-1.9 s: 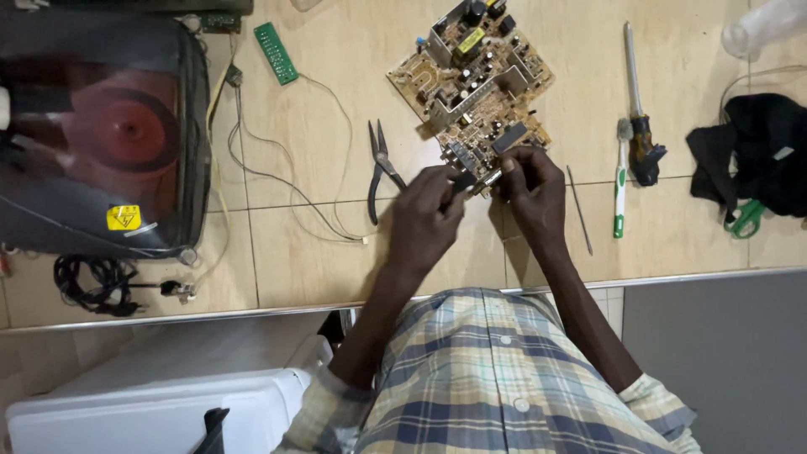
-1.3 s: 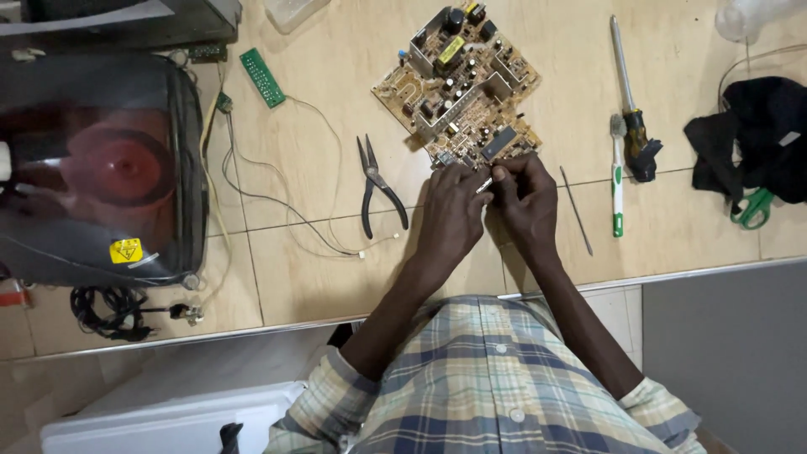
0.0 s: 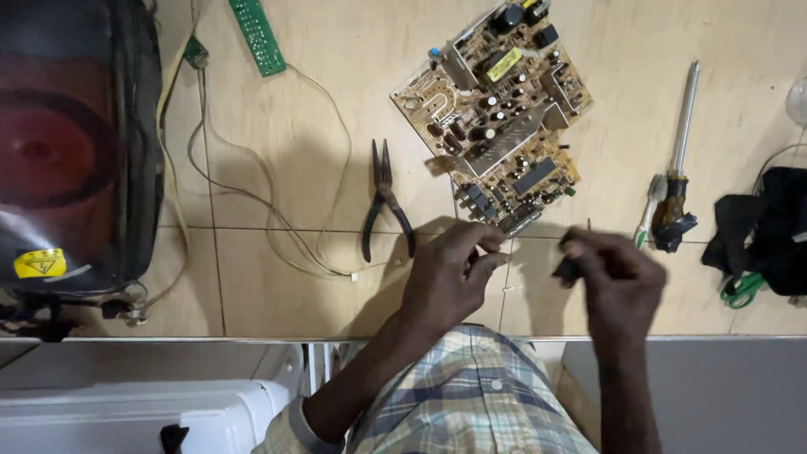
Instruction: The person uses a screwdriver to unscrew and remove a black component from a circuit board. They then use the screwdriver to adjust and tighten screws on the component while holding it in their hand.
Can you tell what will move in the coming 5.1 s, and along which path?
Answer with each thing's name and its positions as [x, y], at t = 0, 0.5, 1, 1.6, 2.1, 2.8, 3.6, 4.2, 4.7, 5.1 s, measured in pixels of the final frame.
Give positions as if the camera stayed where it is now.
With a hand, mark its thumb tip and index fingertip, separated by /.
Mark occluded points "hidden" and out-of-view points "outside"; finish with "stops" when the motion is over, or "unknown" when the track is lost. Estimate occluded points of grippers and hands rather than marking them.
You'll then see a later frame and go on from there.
brown circuit board: [494, 120] [487, 115] [487, 113] [487, 116] [490, 124] [490, 128] [502, 130] [500, 134] [525, 149] [529, 137]
small black cloth scrap: [567, 269] [538, 244] [512, 222] [543, 199] [575, 175] [524, 204] [519, 205] [577, 247] hidden hidden
left hand: [502, 255]/[502, 237] [502, 239]/[489, 229] [491, 242]/[479, 237] [490, 241]/[474, 235] [512, 246]/[488, 240] [502, 249]/[487, 254] [513, 250]/[498, 255] [511, 256]/[499, 236] [508, 241]/[563, 227] [512, 234]/[572, 221]
right hand: [566, 243]/[568, 237] [535, 221]/[516, 205] [534, 235]/[514, 233] [510, 238]/[515, 233] [588, 193]/[596, 181] [534, 230]/[532, 232] [531, 238]/[544, 207] [577, 260]/[593, 238] [562, 248]/[568, 244] [561, 238]/[568, 234]

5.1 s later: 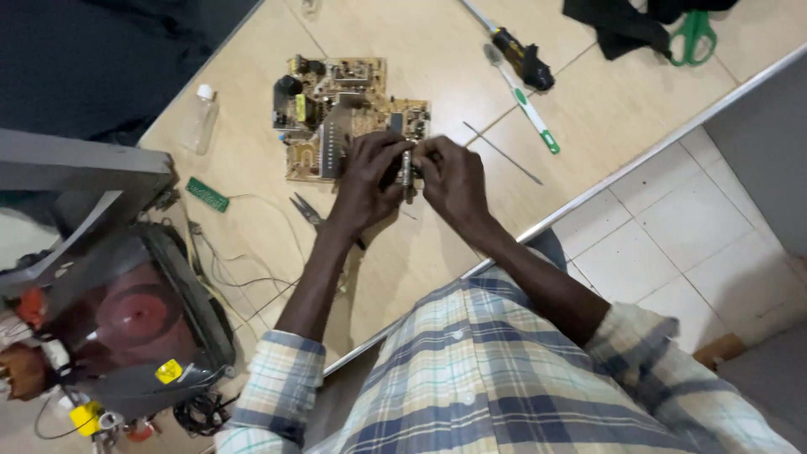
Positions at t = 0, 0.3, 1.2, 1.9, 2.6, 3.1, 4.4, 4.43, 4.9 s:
brown circuit board: [348, 124] [347, 123] [329, 132] [308, 150] [314, 178] [323, 154] [319, 152] [320, 152] [327, 152]
small black cloth scrap: hidden hidden [391, 199] hidden hidden [408, 146] hidden hidden hidden
left hand: [400, 185]/[413, 144] [403, 182]/[412, 144] [378, 206]/[374, 165] [345, 210]/[350, 192] [354, 224]/[308, 190] [403, 196]/[345, 127] [374, 169]/[349, 137] stops
right hand: [415, 161]/[415, 154] [410, 161]/[414, 158] [395, 205]/[393, 191] [386, 203]/[398, 199] [415, 169]/[440, 177] [410, 132]/[421, 148] [368, 164]/[360, 173] [368, 170]/[358, 179] [364, 174]/[364, 162]

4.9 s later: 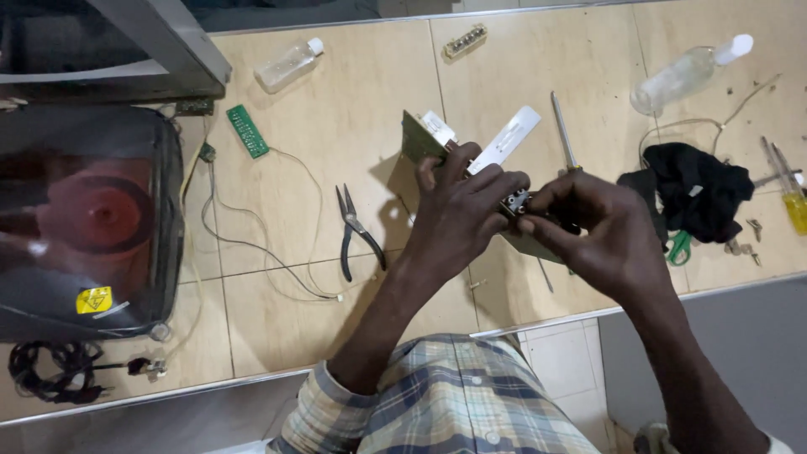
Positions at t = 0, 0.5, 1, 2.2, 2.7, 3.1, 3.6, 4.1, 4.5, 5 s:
long thin metal needle: [543, 272] [543, 272] [543, 272] [543, 272] [543, 272] [543, 272] [582, 267] [636, 260] [700, 252] [614, 250]
left hand: [497, 221]/[522, 187] [499, 225]/[516, 195] [485, 213]/[520, 185] [504, 212]/[524, 180] [501, 213]/[524, 181] [496, 211]/[520, 184] [516, 222]/[524, 182] [530, 218]/[528, 182] [516, 222]/[524, 187] [520, 220]/[528, 190]
right hand: [523, 225]/[532, 217] [531, 207]/[546, 208] [522, 217]/[529, 202] [543, 197]/[542, 194] [542, 213]/[542, 209] [535, 199]/[523, 188] [538, 270]/[544, 269] [535, 284]/[550, 259] [644, 244]/[671, 247] [552, 232]/[575, 243]

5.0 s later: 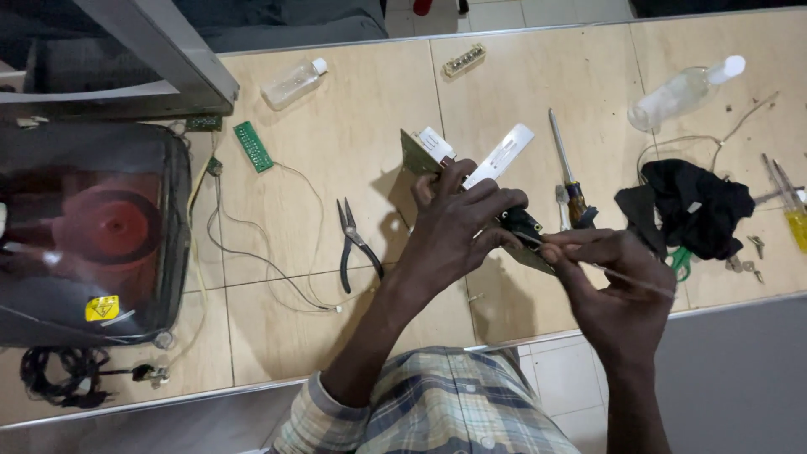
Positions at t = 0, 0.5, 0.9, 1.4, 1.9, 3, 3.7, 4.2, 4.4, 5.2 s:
small black cloth scrap: [521, 224] [523, 229] [520, 227] [514, 222] [522, 229] [541, 232] [535, 218] stops
long thin metal needle: [600, 267] [611, 265] [598, 259] [594, 258] [604, 265] [634, 268] [598, 270] [574, 285] [559, 295] [581, 276]
left hand: [515, 235]/[522, 206] [514, 233]/[521, 208] [508, 230]/[518, 206] [514, 231]/[514, 194] [512, 230]/[513, 204] [526, 230]/[525, 200] [513, 231]/[525, 197] [505, 224]/[525, 197] [503, 220]/[526, 194] [505, 213]/[526, 192]
right hand: [544, 247]/[566, 260] [552, 233]/[576, 252] [538, 232]/[557, 251] [527, 228]/[547, 234] [544, 234]/[581, 262] [571, 245]/[608, 261] [546, 241]/[570, 259] [536, 242]/[547, 238] [531, 245]/[544, 265] [540, 234]/[561, 257]

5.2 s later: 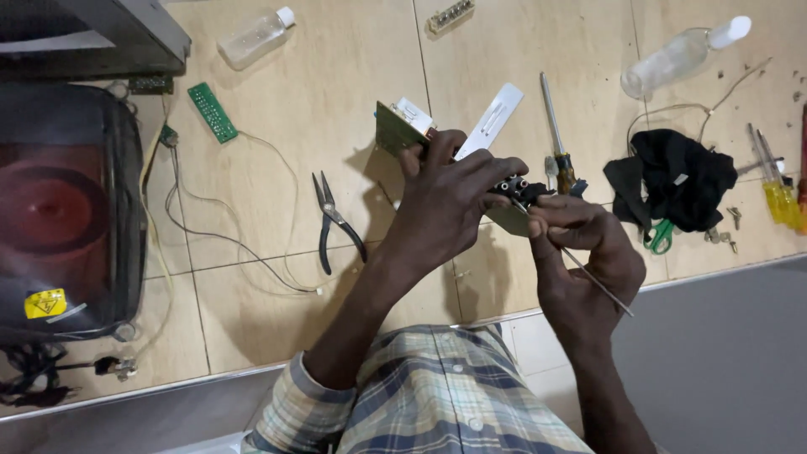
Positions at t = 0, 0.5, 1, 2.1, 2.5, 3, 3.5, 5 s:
small black cloth scrap: [533, 193] [532, 190] [504, 197] [499, 197] hidden hidden hidden [514, 198]
long thin metal needle: [576, 261] [582, 244] [604, 175] [586, 191] [568, 193] [550, 186] hidden [608, 172]
left hand: [495, 191]/[520, 168] [480, 190]/[519, 167] [485, 201]/[513, 171] [471, 200]/[507, 175] [473, 200]/[514, 168] [473, 204]/[501, 170] [476, 201]/[513, 175] [499, 206]/[515, 176]
right hand: [535, 217]/[557, 242] [537, 206]/[558, 224] [516, 196]/[534, 182] [512, 176]/[542, 192] [514, 194]/[528, 196] [515, 181]/[511, 181] [503, 195]/[541, 200] [572, 167]/[576, 180]

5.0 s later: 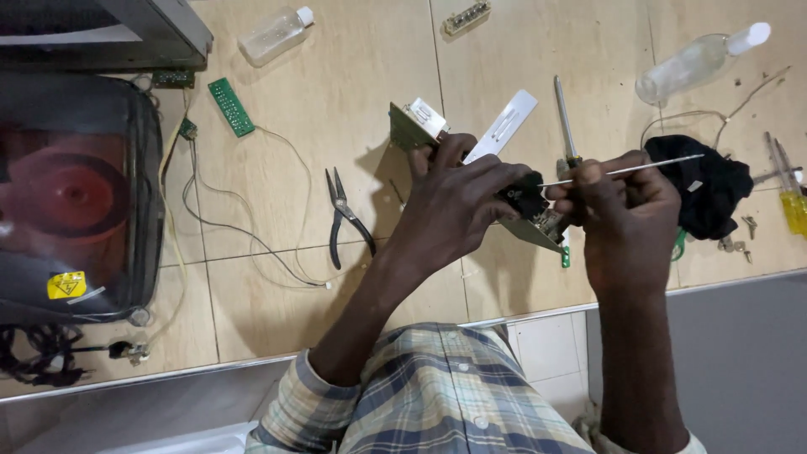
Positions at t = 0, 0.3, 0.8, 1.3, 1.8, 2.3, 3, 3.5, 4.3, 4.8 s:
small black cloth scrap: [526, 195] [552, 178] [533, 184] [529, 180] [529, 174] [517, 180] stops
long thin metal needle: [620, 172] [627, 170] [637, 179] [625, 188] [596, 184] [594, 183] [592, 192] [586, 191] [572, 190] [575, 178]
left hand: [510, 203]/[527, 174] [515, 207]/[527, 171] [516, 204]/[527, 168] [515, 195]/[523, 170] [511, 202]/[518, 169] [495, 197]/[523, 164] [508, 206]/[524, 170] [527, 192]/[531, 179] [525, 196]/[526, 165] [526, 198]/[529, 158]
right hand: [585, 166]/[588, 179] [610, 163]/[607, 178] [567, 163]/[586, 172] [559, 170]/[568, 172] [525, 173]/[548, 179] [534, 185]/[544, 163] [545, 159]/[567, 184] [549, 213]/[535, 191] [536, 193]/[558, 179] [546, 155]/[594, 169]

